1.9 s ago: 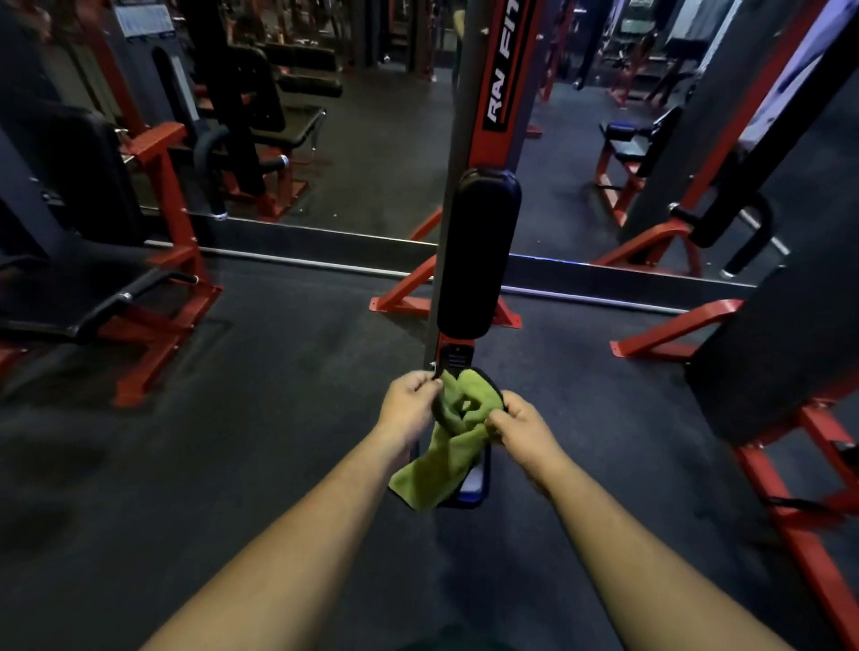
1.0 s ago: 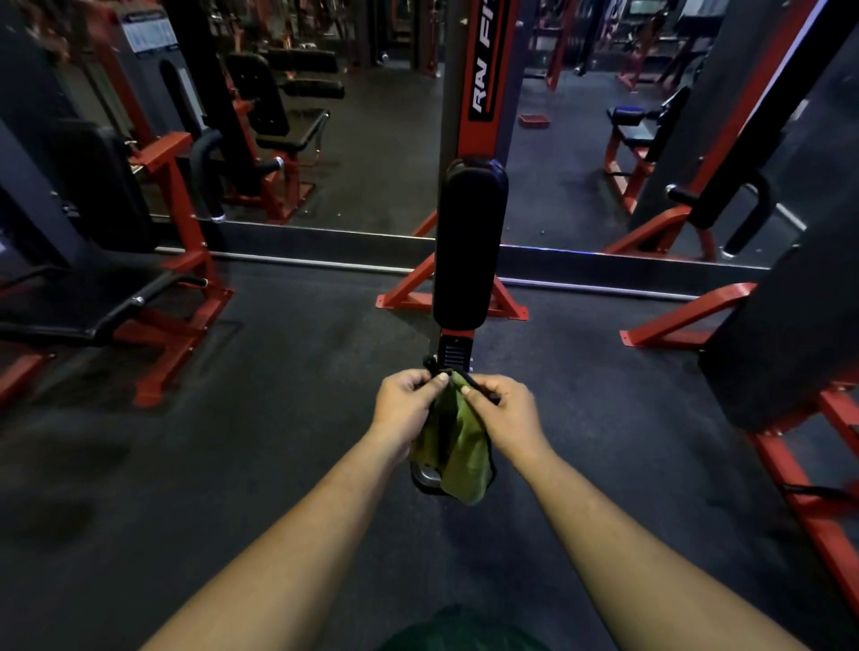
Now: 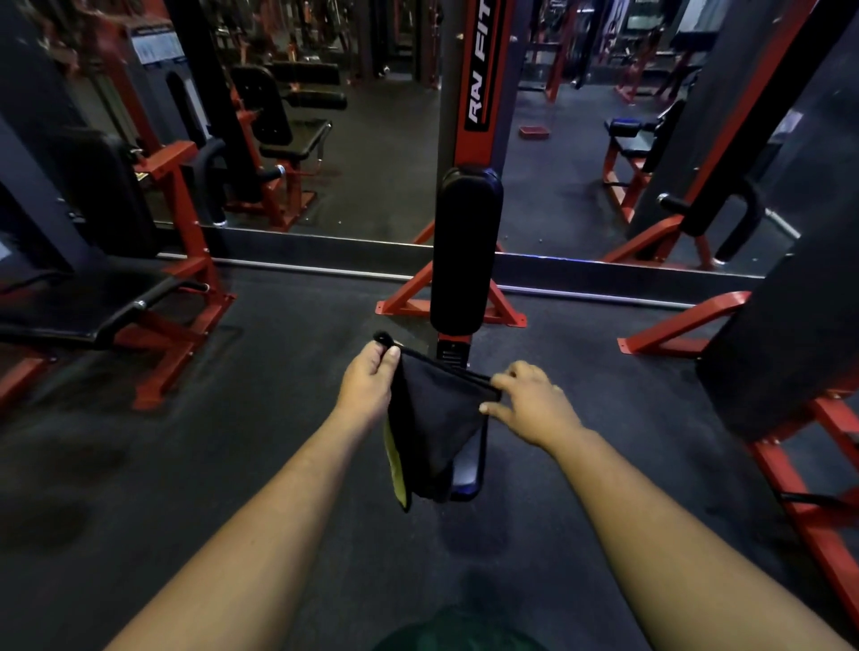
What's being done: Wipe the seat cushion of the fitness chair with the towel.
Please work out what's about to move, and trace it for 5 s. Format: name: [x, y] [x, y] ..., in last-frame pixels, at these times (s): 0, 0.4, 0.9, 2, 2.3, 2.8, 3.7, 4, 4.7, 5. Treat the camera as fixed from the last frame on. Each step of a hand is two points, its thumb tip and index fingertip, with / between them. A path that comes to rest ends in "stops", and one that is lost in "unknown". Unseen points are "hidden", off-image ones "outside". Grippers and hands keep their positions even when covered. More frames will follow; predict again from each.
green and dark gray towel: [432, 419] [446, 389] [400, 436] [464, 442] [477, 407] [471, 434] [468, 430] [473, 408] [462, 394] [465, 398]
left hand: [396, 350]/[397, 366] [380, 331]/[388, 341] [385, 368]/[411, 391] [431, 439]/[422, 437] [446, 413]/[437, 407] [426, 436]/[416, 423] [433, 442]/[418, 426] stops
right hand: [480, 407]/[490, 389] [494, 355]/[507, 338] [465, 385]/[461, 388] [497, 445]/[502, 442] [501, 405]/[500, 396] [453, 445]/[463, 430] [457, 442]/[459, 429] [464, 405]/[470, 395] [430, 403]/[424, 391] [449, 408]/[449, 391]

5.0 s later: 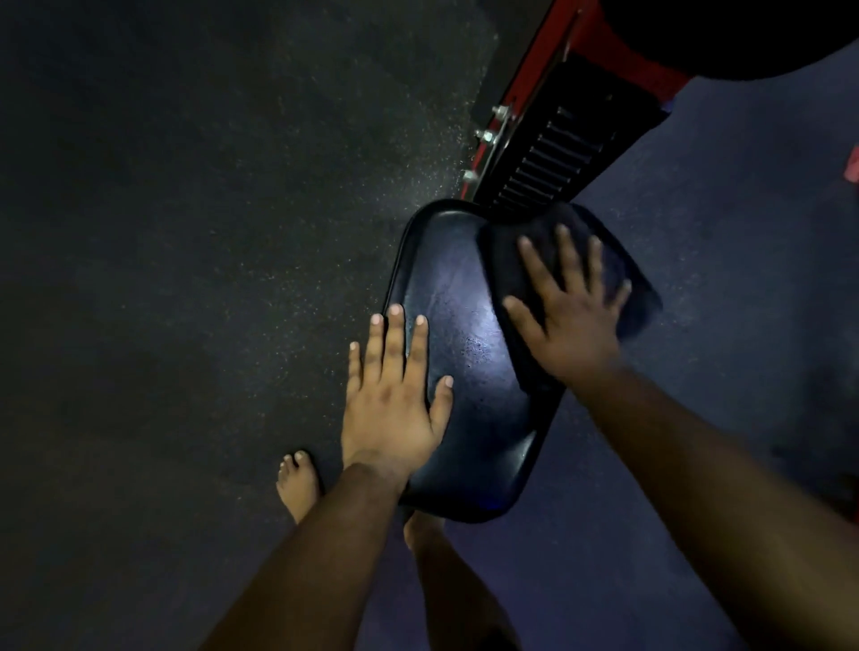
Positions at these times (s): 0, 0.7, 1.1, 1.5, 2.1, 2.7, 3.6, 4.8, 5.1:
green and dark gray towel: [564, 285] [515, 305] [482, 264] [509, 393] [438, 399] [529, 531] hidden hidden outside
left hand: [438, 376]/[409, 321] [398, 445]/[370, 390] [391, 462]/[365, 400] [370, 476]/[359, 414] [329, 468]/[307, 403] [384, 578]/[381, 461] unknown
right hand: [508, 297]/[526, 242] [458, 329]/[484, 278] [413, 264]/[441, 210] [471, 420]/[507, 370] [364, 461]/[400, 390] [541, 574]/[552, 515] unknown

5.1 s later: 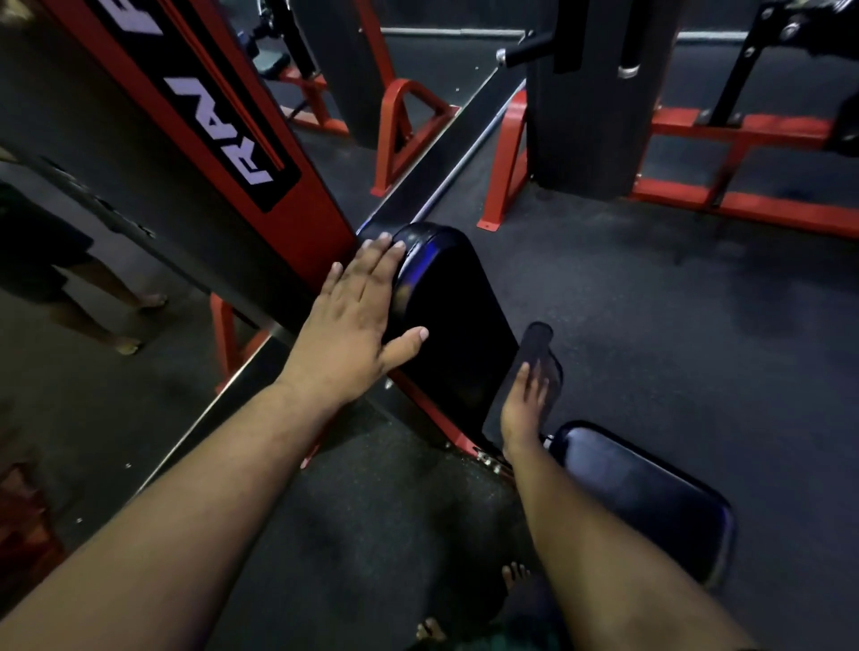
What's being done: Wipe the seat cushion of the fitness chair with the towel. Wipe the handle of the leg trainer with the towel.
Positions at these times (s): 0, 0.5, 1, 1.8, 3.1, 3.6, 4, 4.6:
green and dark gray towel: [529, 376] [474, 294] [471, 262] [516, 403] outside hidden hidden hidden
left hand: [421, 330]/[394, 242] [360, 304]/[376, 256] [355, 312]/[373, 264] [427, 358]/[432, 274] outside unknown
right hand: [521, 364]/[534, 360] [438, 281]/[474, 245] [429, 229]/[464, 206] [487, 393]/[500, 389] outside unknown

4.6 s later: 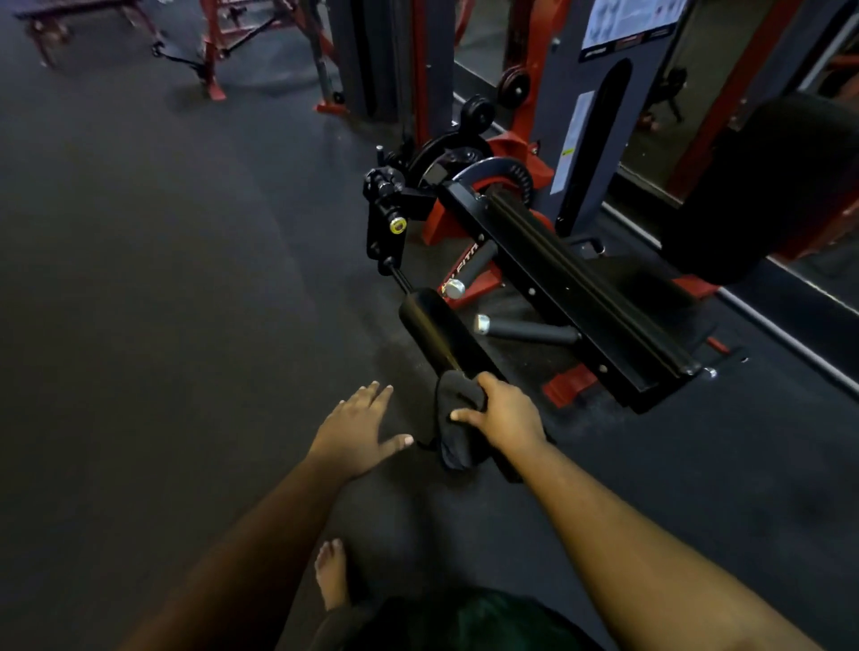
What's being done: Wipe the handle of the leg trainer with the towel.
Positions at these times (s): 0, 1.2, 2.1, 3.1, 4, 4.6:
green and dark gray towel: [460, 419] [439, 304] [467, 332] [507, 379] [519, 390] [497, 375]
left hand: [408, 429]/[385, 377] [385, 302]/[411, 277] [401, 327]/[438, 289] [391, 324]/[433, 295] [390, 321]/[435, 295] [391, 325]/[430, 287]
right hand: [452, 410]/[470, 391] [393, 315]/[419, 308] [437, 308]/[466, 306] [468, 379]/[504, 382] [484, 383]/[514, 390] [465, 374]/[498, 379]

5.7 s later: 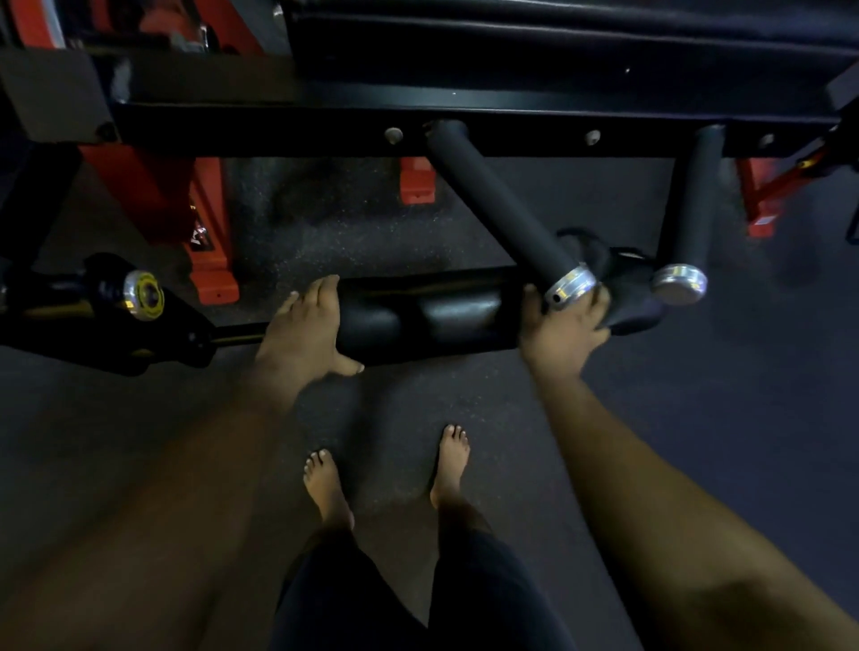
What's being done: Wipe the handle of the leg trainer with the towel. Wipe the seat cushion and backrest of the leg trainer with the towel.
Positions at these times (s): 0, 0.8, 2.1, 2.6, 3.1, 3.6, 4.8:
green and dark gray towel: [591, 268] [599, 266] outside outside outside outside outside
left hand: [360, 377]/[329, 280] [366, 381]/[338, 280] [839, 606]/[816, 463] outside outside outside outside
right hand: [531, 294]/[560, 272] [543, 312]/[558, 292] outside outside outside outside outside

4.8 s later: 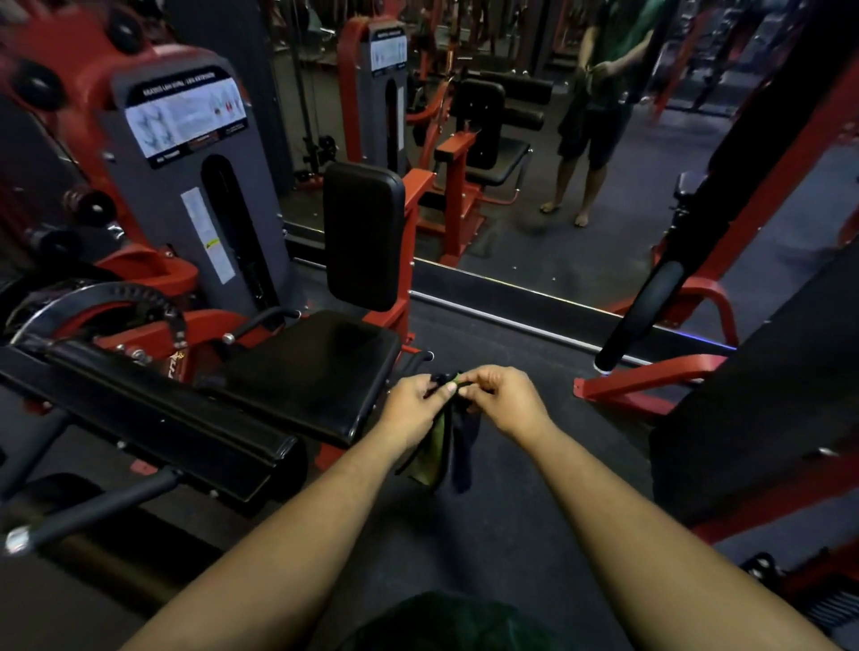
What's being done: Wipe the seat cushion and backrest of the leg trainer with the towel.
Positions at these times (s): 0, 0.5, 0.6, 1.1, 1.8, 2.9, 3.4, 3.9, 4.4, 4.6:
green and dark gray towel: [443, 432] [445, 444] [439, 445] [436, 408] [478, 399] [371, 331] [334, 334] [335, 352] [308, 322] [323, 314]
left hand: [449, 388]/[455, 386] [444, 390]/[451, 380] [432, 384]/[441, 371] [394, 359]/[397, 358] [444, 388]/[448, 385] [341, 347]/[338, 346] [313, 359]/[305, 354] [290, 370]/[272, 364] [292, 358]/[267, 352] [292, 356]/[268, 353]
right hand: [466, 392]/[456, 386] [475, 409]/[476, 398] [486, 416]/[482, 404] [499, 355]/[507, 358] [504, 340]/[497, 332] [397, 318]/[397, 311] [364, 339]/[359, 334] [322, 366]/[316, 348] [298, 345]/[290, 328] [309, 321]/[316, 308]

